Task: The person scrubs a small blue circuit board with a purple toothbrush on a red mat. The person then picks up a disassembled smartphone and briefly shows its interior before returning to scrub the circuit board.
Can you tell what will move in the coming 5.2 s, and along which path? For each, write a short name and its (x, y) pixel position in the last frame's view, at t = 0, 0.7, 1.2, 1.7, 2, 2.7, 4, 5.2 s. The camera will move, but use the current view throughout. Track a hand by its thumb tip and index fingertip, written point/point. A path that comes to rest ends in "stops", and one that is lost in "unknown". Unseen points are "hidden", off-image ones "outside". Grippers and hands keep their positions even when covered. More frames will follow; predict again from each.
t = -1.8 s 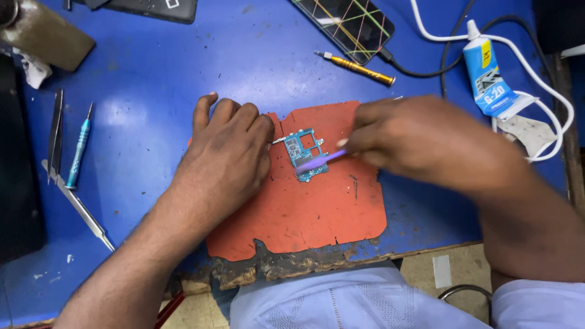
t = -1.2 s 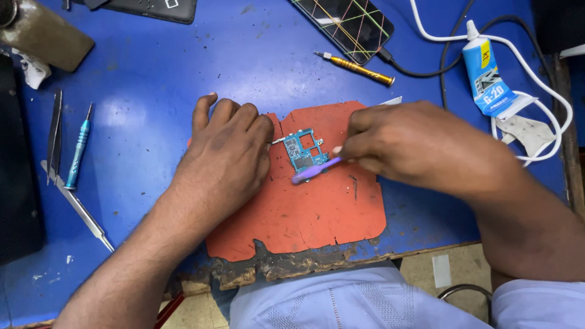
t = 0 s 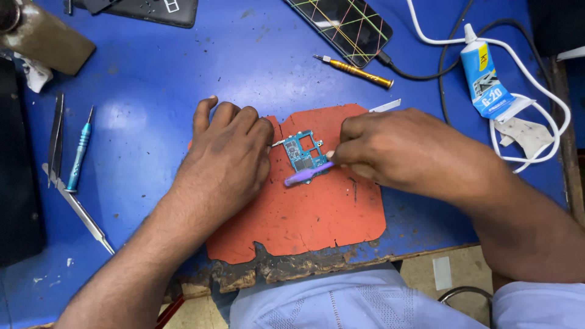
purple toothbrush: (315, 172) (320, 167) (323, 160) (327, 160) (325, 163) (331, 160) (320, 152) (314, 145)
right hand: (357, 169)/(348, 161) (358, 168)/(342, 159) (362, 161)/(348, 153) (363, 161)/(345, 150) (363, 168)/(347, 158) (358, 161)/(349, 152) (356, 162)/(339, 149) (349, 152)/(336, 140)

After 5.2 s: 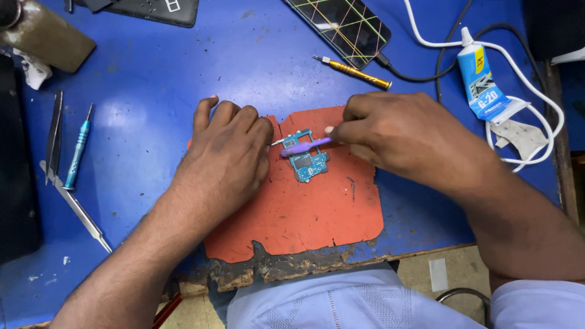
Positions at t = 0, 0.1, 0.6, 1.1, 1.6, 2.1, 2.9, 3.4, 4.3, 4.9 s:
purple toothbrush: (313, 144) (300, 149) (315, 138) (302, 146) (316, 146) (317, 151) (325, 160) (328, 157) (328, 164) (320, 166)
right hand: (347, 151)/(334, 139) (342, 156)/(348, 151) (350, 149)/(335, 137) (350, 150)/(343, 143) (351, 154)/(336, 143) (354, 159)/(339, 149) (365, 161)/(349, 150) (362, 156)/(348, 150) (373, 162)/(346, 151) (364, 163)/(340, 151)

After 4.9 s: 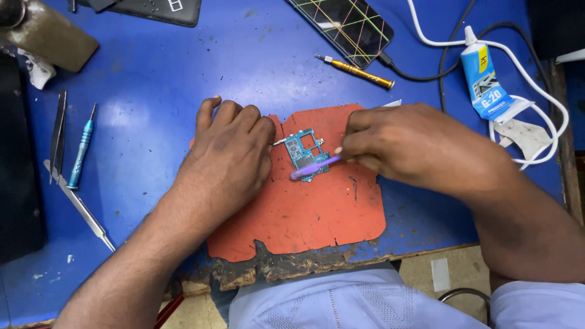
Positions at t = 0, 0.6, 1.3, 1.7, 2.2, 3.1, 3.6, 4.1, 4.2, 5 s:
purple toothbrush: (322, 165) (315, 151) (301, 150) (310, 144) (306, 145) (321, 152) (320, 166) (339, 165) (348, 175) (398, 156)
left hand: (263, 148)/(263, 136) (264, 148)/(263, 135) (263, 149)/(262, 138) (263, 150)/(262, 134) (266, 148)/(263, 135) (263, 150)/(262, 137) (263, 150)/(264, 138) (267, 158)/(275, 132) (288, 156)/(297, 131) (282, 198)/(280, 170)
right hand: (366, 162)/(342, 151) (361, 158)/(347, 146) (352, 155)/(341, 147) (351, 148)/(333, 139) (352, 152)/(332, 140) (357, 157)/(345, 150) (359, 166)/(332, 153) (386, 169)/(375, 155) (395, 178)/(384, 168) (425, 164)/(420, 152)

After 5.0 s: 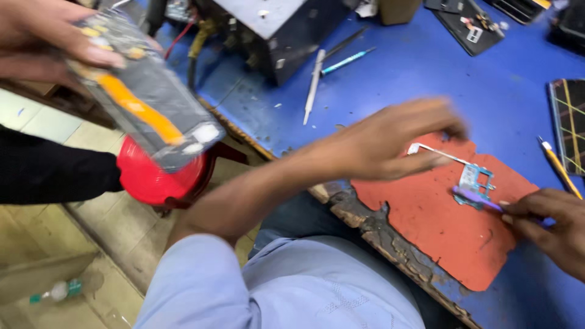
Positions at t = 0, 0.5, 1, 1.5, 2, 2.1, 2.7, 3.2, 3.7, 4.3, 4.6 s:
purple toothbrush: (485, 202) (515, 190) (469, 161) (439, 164) (431, 162) (431, 164) (432, 165) (430, 163) (428, 171) (435, 172) (453, 173)
blue smartphone without back cover: (142, 91) (215, 117) (264, 116) (260, 86) (244, 53) (246, 49) (261, 40) outside (286, 15) (241, 37) (286, 34)
left hand: (433, 161)/(443, 140) (193, 151)/(219, 93) (262, 165)/(265, 111) (208, 110)/(229, 80) (230, 78)/(238, 45) (239, 75)/(245, 39) (265, 61)/(254, 16) outside (307, 28)/outside (318, 47)/(315, 20) (349, 48)/(349, 6)
right hand: (512, 218)/(510, 206) (534, 202)/(529, 193) (495, 171)/(494, 157) (464, 174)/(462, 162) (456, 173)/(454, 160) (455, 175)/(453, 163) (458, 174)/(453, 162) (457, 171)/(452, 156) (453, 182)/(447, 164) (472, 181)/(462, 167) (485, 187)/(481, 167)

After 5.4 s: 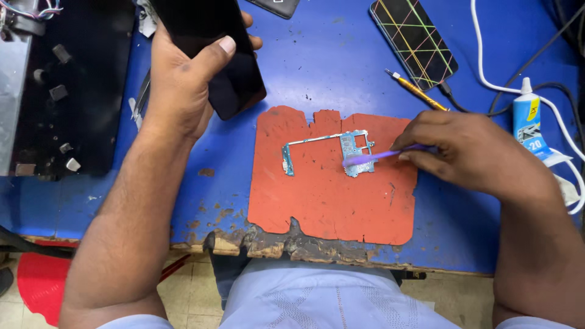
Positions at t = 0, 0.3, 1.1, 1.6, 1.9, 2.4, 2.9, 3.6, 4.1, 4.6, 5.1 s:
purple toothbrush: (377, 156) (384, 158) (363, 157) (379, 147) (378, 150) (364, 157) (371, 154) (367, 154) (372, 154) stops
blue smartphone without back cover: (212, 44) (222, 43) (169, 78) (167, 79) (171, 80) (176, 83) (174, 80) (193, 75) (241, 60) (253, 58) (256, 65)
left hand: (232, 48)/(220, 8) (238, 47)/(216, 2) (158, 12)/(194, 45) outside/(195, 49) outside/(198, 52) outside/(202, 52) outside/(204, 53) outside/(210, 47) (216, 30)/(244, 16) (252, 51)/(238, 36) (255, 60)/(238, 41)
right hand: (409, 163)/(402, 147) (411, 165)/(404, 153) (397, 165)/(393, 150) (407, 154)/(401, 142) (405, 157)/(399, 146) (397, 167)/(390, 152) (400, 162)/(393, 151) (392, 162)/(390, 148) (397, 163)/(396, 147) (400, 160)/(397, 144) (401, 164)/(397, 151)

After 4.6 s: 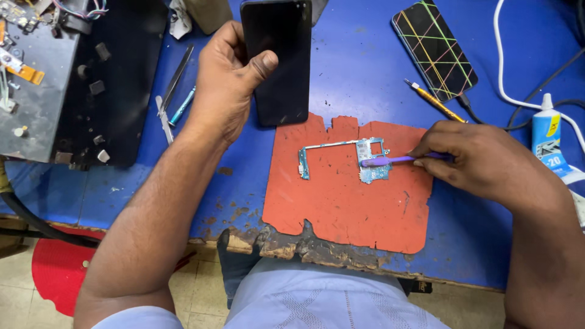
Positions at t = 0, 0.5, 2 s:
purple toothbrush: (393, 160) (391, 161) (379, 173)
blue smartphone without back cover: (278, 60) (280, 67) (289, 74)
left hand: (278, 54)/(264, 38) (279, 62)/(263, 42) (292, 72)/(293, 36)
right hand: (418, 166)/(416, 150) (420, 170)/(416, 156) (407, 180)/(403, 169)

